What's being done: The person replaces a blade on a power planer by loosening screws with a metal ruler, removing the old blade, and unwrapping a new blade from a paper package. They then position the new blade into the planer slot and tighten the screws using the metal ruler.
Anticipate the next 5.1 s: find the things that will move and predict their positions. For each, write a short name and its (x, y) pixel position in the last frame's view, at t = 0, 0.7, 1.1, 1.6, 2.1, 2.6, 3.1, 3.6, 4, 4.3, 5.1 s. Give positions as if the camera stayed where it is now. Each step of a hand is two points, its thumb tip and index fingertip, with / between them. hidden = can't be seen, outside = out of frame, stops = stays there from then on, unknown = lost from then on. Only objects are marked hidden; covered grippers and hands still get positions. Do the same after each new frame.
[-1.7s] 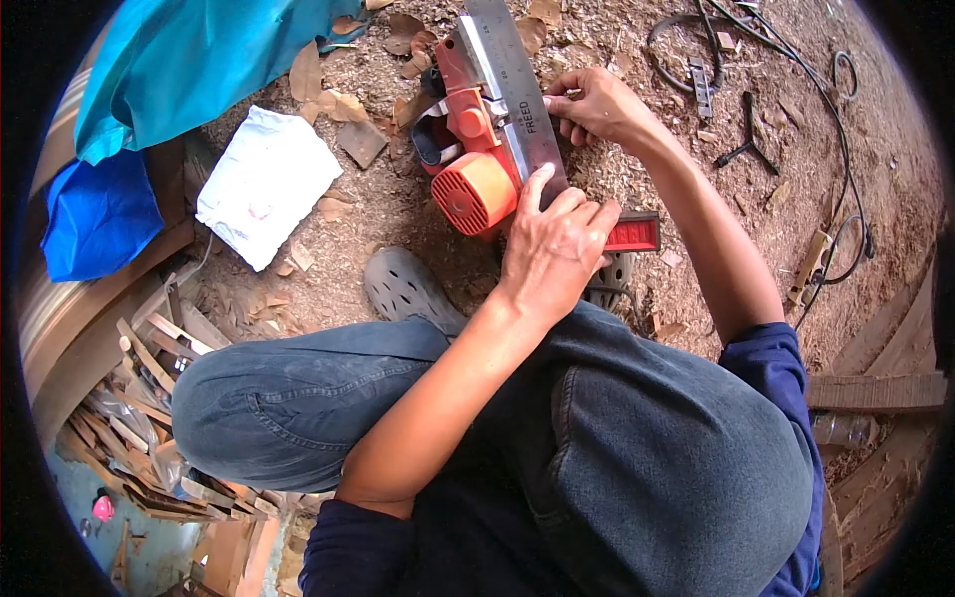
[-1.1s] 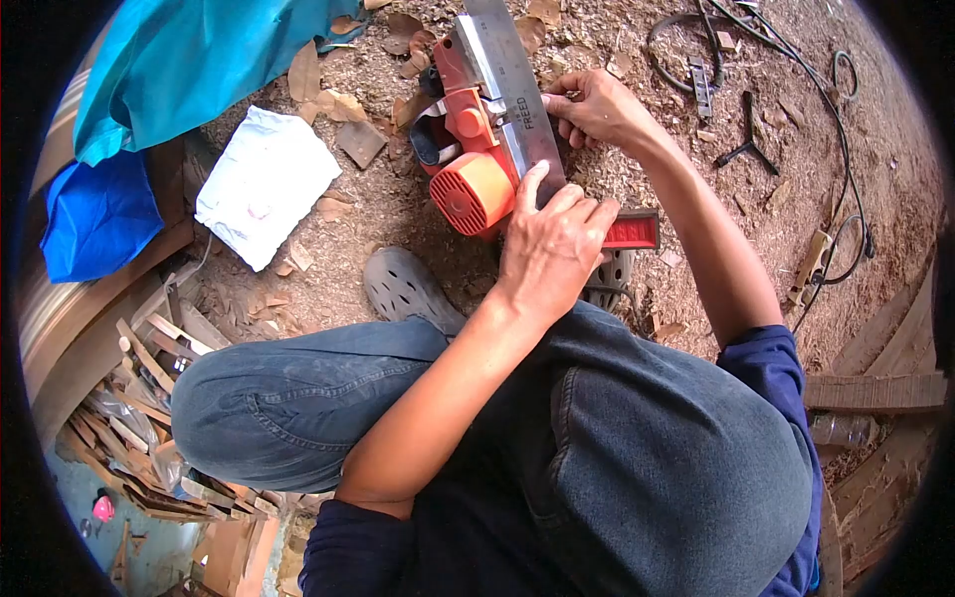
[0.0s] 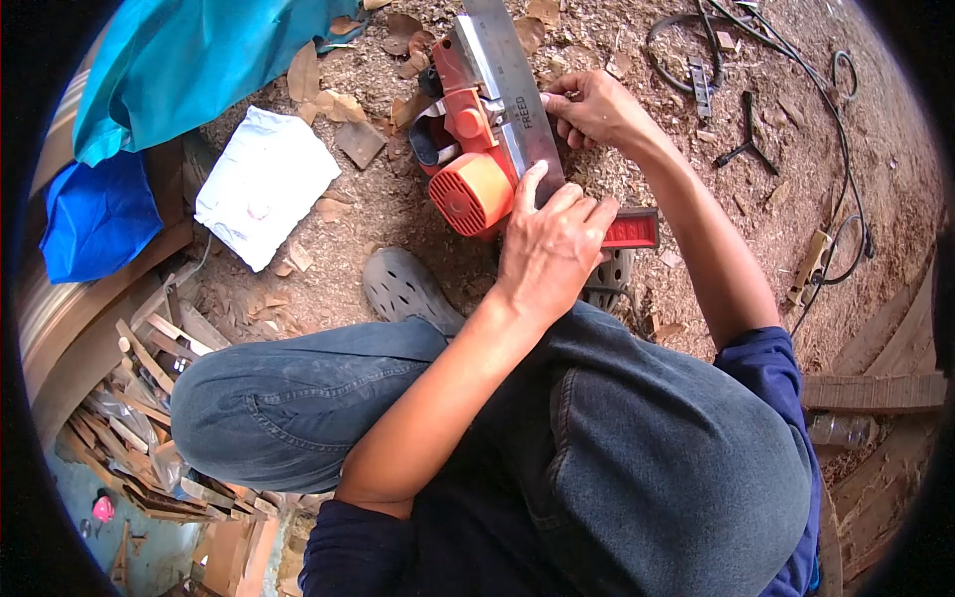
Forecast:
steel try square with red handle: (525, 115) (640, 59) (725, 91) (668, 108) (663, 103) (664, 104) (663, 105) (675, 107) (672, 111) (670, 109) (662, 105)
left hand: (596, 254)/(611, 203) (612, 216)/(645, 181) (488, 123)/(479, 89) stops
right hand: (538, 101)/(543, 107) (631, 248)/(638, 227) (596, 135)/(595, 113) (536, 93)/(549, 87) (525, 93)/(535, 84) (526, 92)/(536, 81) (530, 91)/(538, 83) (546, 85)/(553, 80) (556, 84)/(567, 87) (553, 84)/(567, 87) (529, 89)/(541, 89)

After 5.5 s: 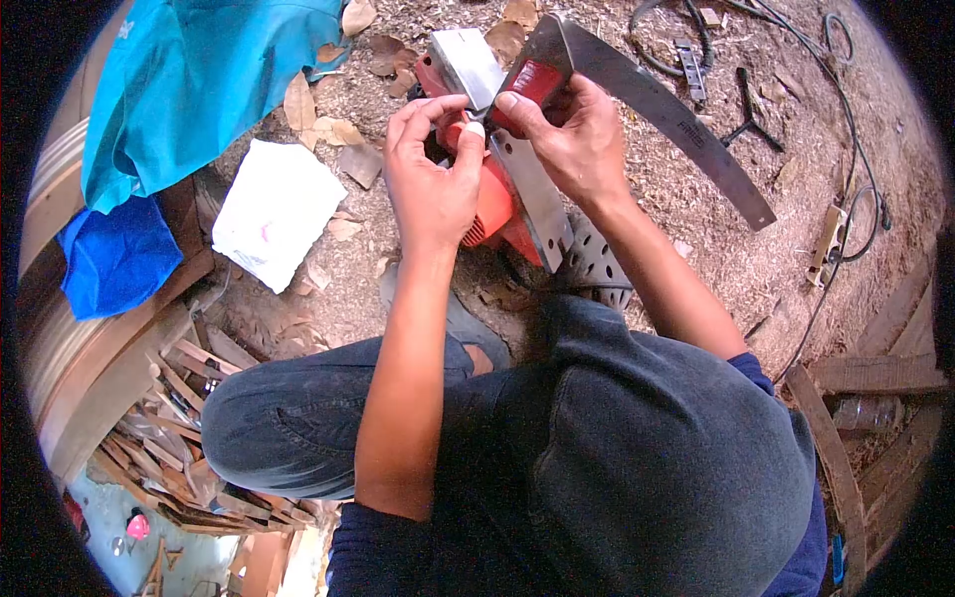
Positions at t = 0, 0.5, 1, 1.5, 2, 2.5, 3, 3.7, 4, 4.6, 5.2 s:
steel try square with red handle: (645, 93) (647, 91) (600, 70) (501, 84) (516, 117) (519, 123) stops
left hand: (472, 130)/(462, 104) (475, 128)/(463, 105) (620, 230)/(601, 143) (620, 249)/(611, 184) (609, 263)/(615, 200) (603, 268)/(609, 209) (596, 265)/(602, 209) stops
right hand: (506, 99)/(520, 94) (508, 98)/(519, 89) (653, 191)/(654, 175) (608, 84)/(592, 112) (529, 98)/(540, 110) (527, 103)/(532, 110) (528, 111)/(535, 111) (525, 101)/(533, 114) (522, 98)/(535, 114) (533, 110)/(534, 110) (528, 99)/(533, 111)

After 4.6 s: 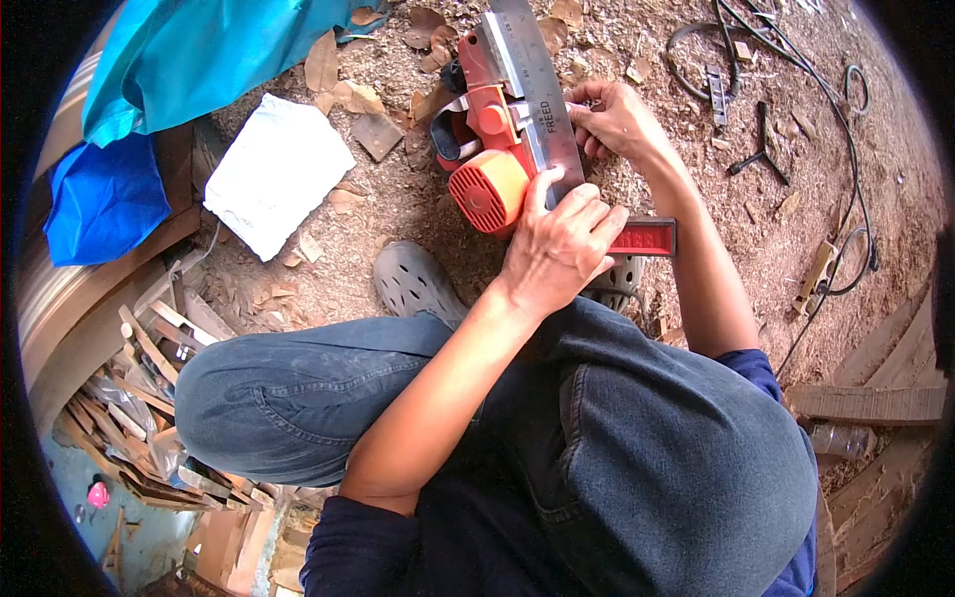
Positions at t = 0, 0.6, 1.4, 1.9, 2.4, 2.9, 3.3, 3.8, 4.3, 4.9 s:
steel try square with red handle: (549, 121) (547, 120) (547, 120) (546, 86) (630, 84) (627, 75) (631, 86) (626, 84) (625, 84) (635, 80)
left hand: (605, 263)/(622, 211) (606, 262)/(623, 211) (609, 262)/(624, 210) (612, 235)/(625, 185) (366, 491)/(369, 482) (404, 502)/(412, 493) (404, 507)/(413, 498) (401, 511)/(410, 502) (398, 515)/(405, 505) (393, 517)/(400, 507)
right hand: (563, 108)/(562, 108) (560, 97)/(562, 109) (558, 99)/(562, 111) (639, 224)/(633, 201) (684, 171)/(676, 159) (686, 156)/(678, 147) (686, 161)/(677, 151) (682, 161)/(676, 151) (683, 162)/(675, 150) (691, 163)/(682, 153)

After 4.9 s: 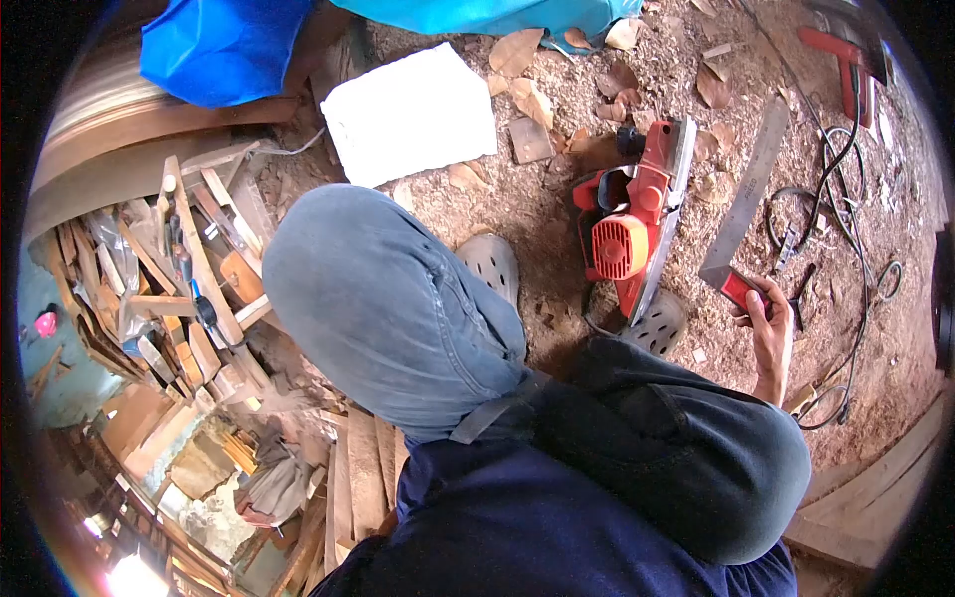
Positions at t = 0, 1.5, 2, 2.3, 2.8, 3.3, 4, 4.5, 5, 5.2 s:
steel try square with red handle: (742, 212) (718, 206) (722, 207) (734, 216) (741, 200) (712, 193) (681, 204) stops
left hand: (357, 474)/(365, 467) (355, 420)/(360, 412) (348, 402)/(353, 394) (341, 392)/(344, 384) (180, 411)/(127, 333) (677, 327)/(729, 296) (669, 331)/(705, 300) (671, 328)/(702, 296) stops
right hand: (750, 291)/(746, 280) (736, 287)/(749, 280) (744, 294)/(746, 288) (752, 304)/(752, 300) (754, 299)/(755, 291) (737, 327)/(739, 312) (687, 193)/(680, 210) stops

